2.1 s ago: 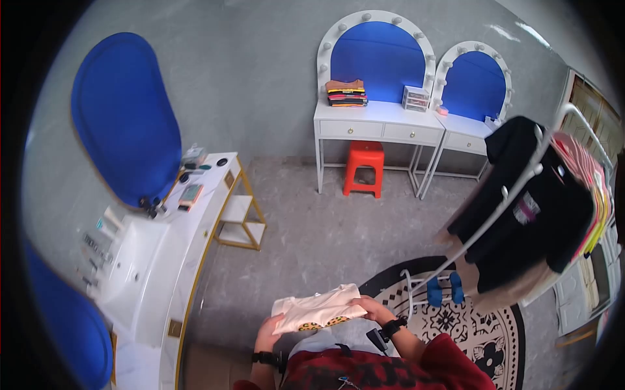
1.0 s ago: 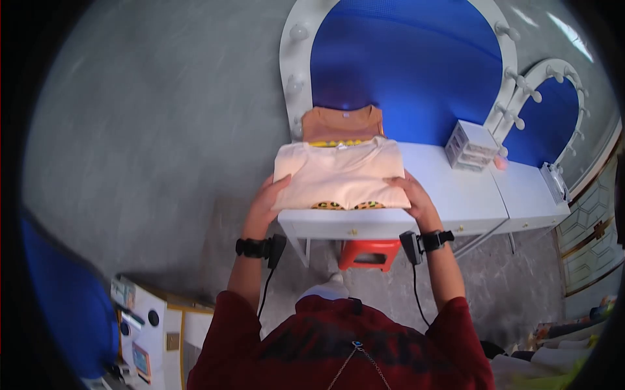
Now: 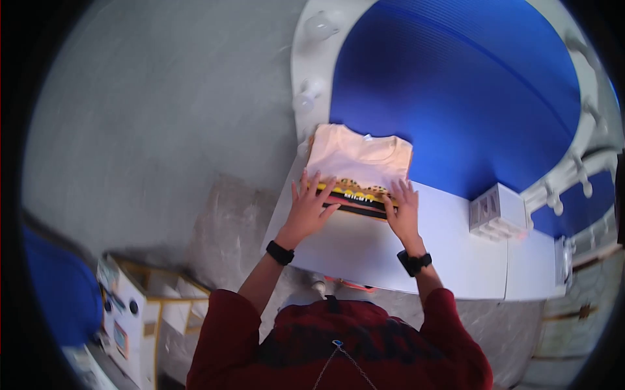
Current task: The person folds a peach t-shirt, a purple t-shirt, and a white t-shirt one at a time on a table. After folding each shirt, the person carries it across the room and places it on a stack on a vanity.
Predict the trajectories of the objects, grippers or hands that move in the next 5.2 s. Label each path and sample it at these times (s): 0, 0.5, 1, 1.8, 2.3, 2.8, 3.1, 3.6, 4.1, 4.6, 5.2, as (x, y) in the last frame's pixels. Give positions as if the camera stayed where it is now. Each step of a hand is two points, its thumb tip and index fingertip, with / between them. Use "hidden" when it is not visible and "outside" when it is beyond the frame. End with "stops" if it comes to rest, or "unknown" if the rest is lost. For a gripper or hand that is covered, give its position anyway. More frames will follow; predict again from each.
left hand: (336, 208)/(332, 183) (293, 380)/(286, 379) outside outside unknown
right hand: (388, 202)/(393, 187) (304, 340)/(299, 336) outside outside unknown

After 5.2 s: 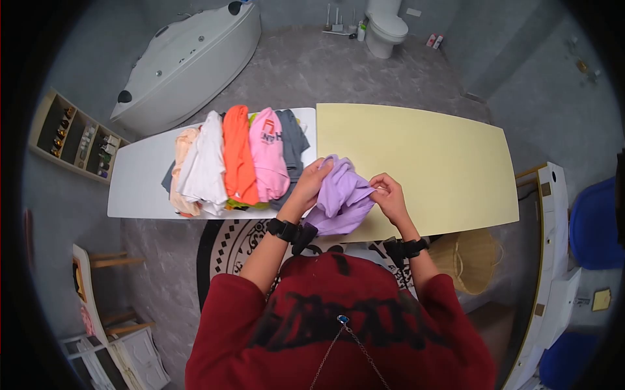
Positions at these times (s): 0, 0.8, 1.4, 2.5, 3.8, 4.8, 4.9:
purple t-shirt: (341, 196) (392, 193) (376, 199) (394, 213) (390, 195) (399, 159) (399, 158)
left hand: (331, 161)/(337, 161) (336, 195)/(315, 181) (336, 165)/(338, 167) (364, 194)/(365, 186) (340, 157)/(344, 157) (344, 119)/(339, 120) (344, 113)/(338, 113)
right hand: (370, 193)/(370, 184) (462, 197)/(466, 193) (407, 222)/(405, 214) (396, 199)/(379, 182) (478, 204)/(476, 202) (465, 141)/(465, 142) (459, 131)/(458, 131)

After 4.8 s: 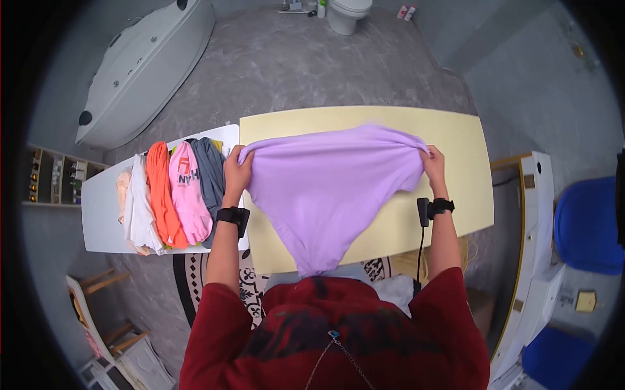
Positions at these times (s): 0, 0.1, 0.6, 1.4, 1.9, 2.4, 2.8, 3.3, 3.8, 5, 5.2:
purple t-shirt: (327, 185) (329, 181) (331, 167) (334, 171) (336, 180) (340, 187) (342, 196) (343, 208) (347, 201) (349, 192) (349, 193)
left hand: (251, 150)/(247, 151) (251, 141)/(246, 141) (270, 178)/(254, 160) (293, 222)/(284, 224) (276, 231)/(283, 226) (277, 235)/(287, 231) (288, 255)/(287, 243) (287, 272)/(286, 267) (282, 249)/(273, 236) (248, 162)/(241, 161) (253, 162)/(249, 160)
right hand: (421, 150)/(420, 151) (413, 135)/(413, 135) (405, 153)/(412, 142) (372, 196)/(367, 185) (381, 206)/(378, 198) (404, 203)/(396, 202) (403, 224)/(400, 214) (400, 252)/(402, 243) (412, 227)/(424, 213) (423, 163)/(429, 165) (429, 162)/(435, 163)

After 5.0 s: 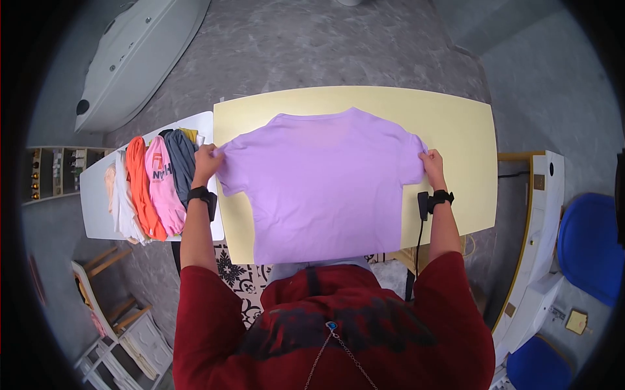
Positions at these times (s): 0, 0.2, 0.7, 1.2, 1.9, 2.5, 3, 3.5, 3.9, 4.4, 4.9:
purple t-shirt: (326, 185) (326, 186) (323, 184) (320, 184) (331, 188) (336, 183) (331, 186) (331, 193) (332, 214) (332, 200) (336, 205)
left hand: (219, 152)/(213, 152) (222, 154)/(219, 152) (223, 167)/(206, 167) (211, 163)/(208, 161) (321, 170)/(315, 153) (273, 123)/(271, 121) (266, 191)/(254, 184) (282, 270)/(271, 266) (288, 297)/(286, 299) (312, 290)/(312, 282) (309, 281)/(310, 274)
right hand: (417, 155)/(425, 157) (425, 153)/(432, 155) (384, 163)/(401, 138) (379, 165)/(400, 134) (322, 154)/(320, 153) (339, 150)/(336, 145) (342, 148)/(347, 136) (328, 183)/(323, 172) (329, 171)/(328, 167) (332, 166)/(327, 166) (334, 184)/(334, 176)

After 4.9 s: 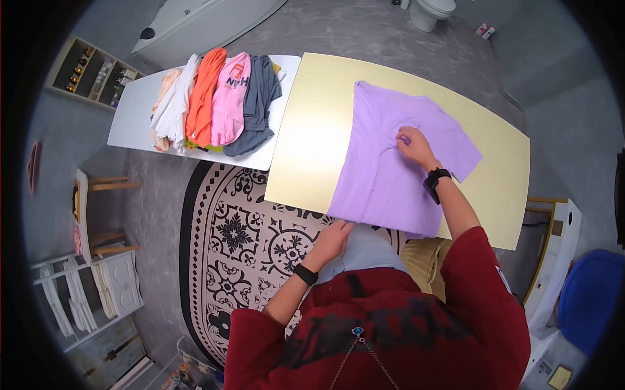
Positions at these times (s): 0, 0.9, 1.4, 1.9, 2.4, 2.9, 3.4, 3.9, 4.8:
purple t-shirt: (398, 164) (407, 154) (402, 150) (400, 149) (401, 148) (401, 150) (400, 159) (405, 145) (391, 148)
left hand: (346, 235)/(350, 227) (400, 146)/(401, 142) (379, 104)/(381, 96) (361, 86)/(361, 86) (367, 77)/(366, 77) (377, 119)/(384, 93) (392, 142)/(399, 111) (403, 134)/(398, 115) (389, 128)/(381, 122)
right hand: (399, 146)/(400, 141) (410, 123)/(417, 118) (416, 120)/(421, 114) (414, 122)/(417, 120) (415, 122)/(418, 120) (418, 120)/(422, 117) (469, 145)/(479, 142) (441, 111)/(448, 108) (435, 112)/(438, 107)

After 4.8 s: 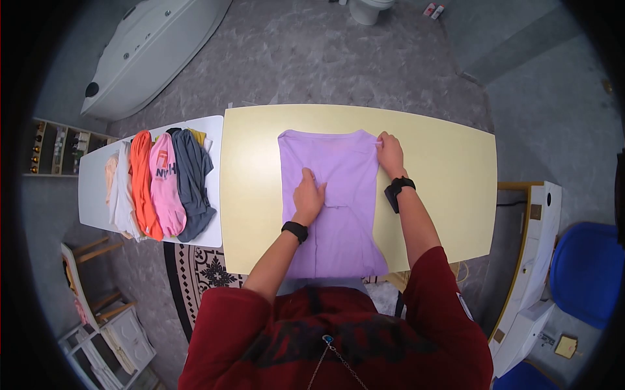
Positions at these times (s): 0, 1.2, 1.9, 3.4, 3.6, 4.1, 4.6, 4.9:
purple t-shirt: (331, 205) (313, 199) (317, 208) (320, 213) (321, 220) (316, 239) (313, 248) (309, 260)
left hand: (324, 185)/(315, 181) (347, 261)/(355, 243) (344, 287)/(352, 276) (313, 282)/(300, 272) (305, 287)/(299, 276) (290, 308)/(273, 299) (283, 328)/(286, 322) (276, 320)/(277, 313)
right hand: (377, 147)/(379, 140) (352, 282)/(354, 273) (349, 295)/(351, 288) (360, 290)/(358, 285) (359, 292)/(357, 285) (359, 303)/(365, 290) (363, 312)/(363, 307) (361, 311)/(360, 308)

